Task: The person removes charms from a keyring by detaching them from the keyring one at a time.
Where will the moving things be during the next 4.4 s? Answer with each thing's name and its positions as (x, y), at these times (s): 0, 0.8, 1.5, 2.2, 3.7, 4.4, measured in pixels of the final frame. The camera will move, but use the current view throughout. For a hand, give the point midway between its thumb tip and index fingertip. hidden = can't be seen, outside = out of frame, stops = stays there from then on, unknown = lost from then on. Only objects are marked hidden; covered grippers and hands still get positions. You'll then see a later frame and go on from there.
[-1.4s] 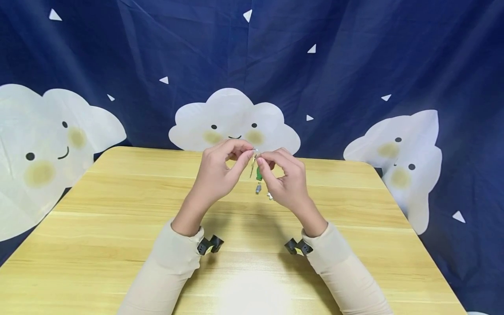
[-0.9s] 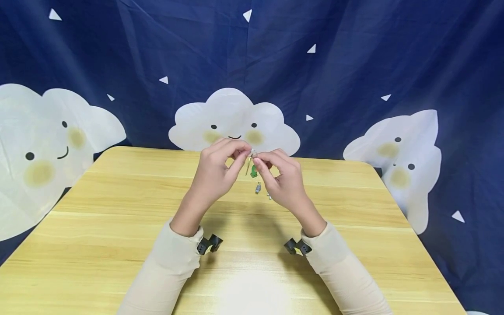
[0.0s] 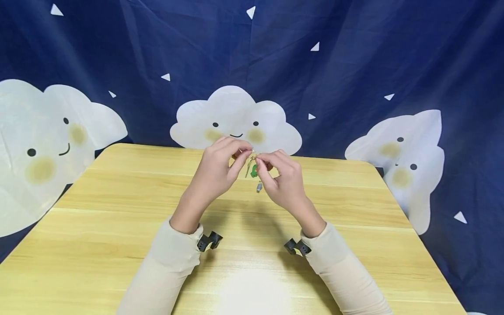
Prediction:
left hand: (249, 151) (247, 152) (244, 157) (243, 155) (252, 157) (256, 159)

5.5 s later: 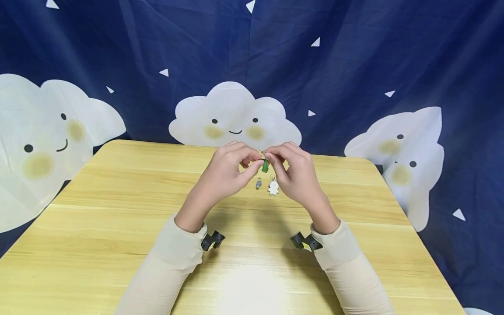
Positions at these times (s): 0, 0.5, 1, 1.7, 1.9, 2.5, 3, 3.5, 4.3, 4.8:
left hand: (259, 162) (256, 163) (252, 161) (247, 155) (248, 155) (250, 152) stops

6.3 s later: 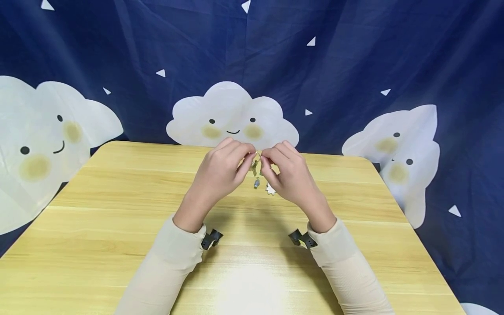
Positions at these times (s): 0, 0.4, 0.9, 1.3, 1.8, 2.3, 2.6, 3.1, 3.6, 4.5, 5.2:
silver key on keyring: (254, 165) (253, 164) (254, 165) (253, 164) (254, 165) (254, 165) (253, 165) (253, 166) (252, 166) (246, 170) (229, 192)
bunch of green, gray and white charms: (262, 179) (263, 180) (263, 180) (263, 180) (263, 180) (263, 179) (263, 179) (263, 179) (263, 179) (263, 180) (256, 193)
left hand: (251, 153) (250, 151) (252, 152) (251, 152) (252, 153) (252, 154) (251, 153) (251, 154) (250, 153) (245, 160) (228, 184)

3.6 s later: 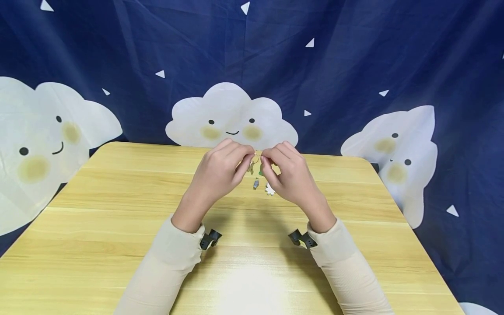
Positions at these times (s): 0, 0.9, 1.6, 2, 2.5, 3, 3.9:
silver key on keyring: (252, 166) (245, 171) (228, 192) (227, 194) (229, 182) (235, 177) (234, 178)
bunch of green, gray and white charms: (262, 180) (262, 180) (255, 193) (258, 190) (259, 187) stops
left hand: (249, 154) (244, 161) (228, 185) (226, 187) (227, 176) (227, 174) (223, 175)

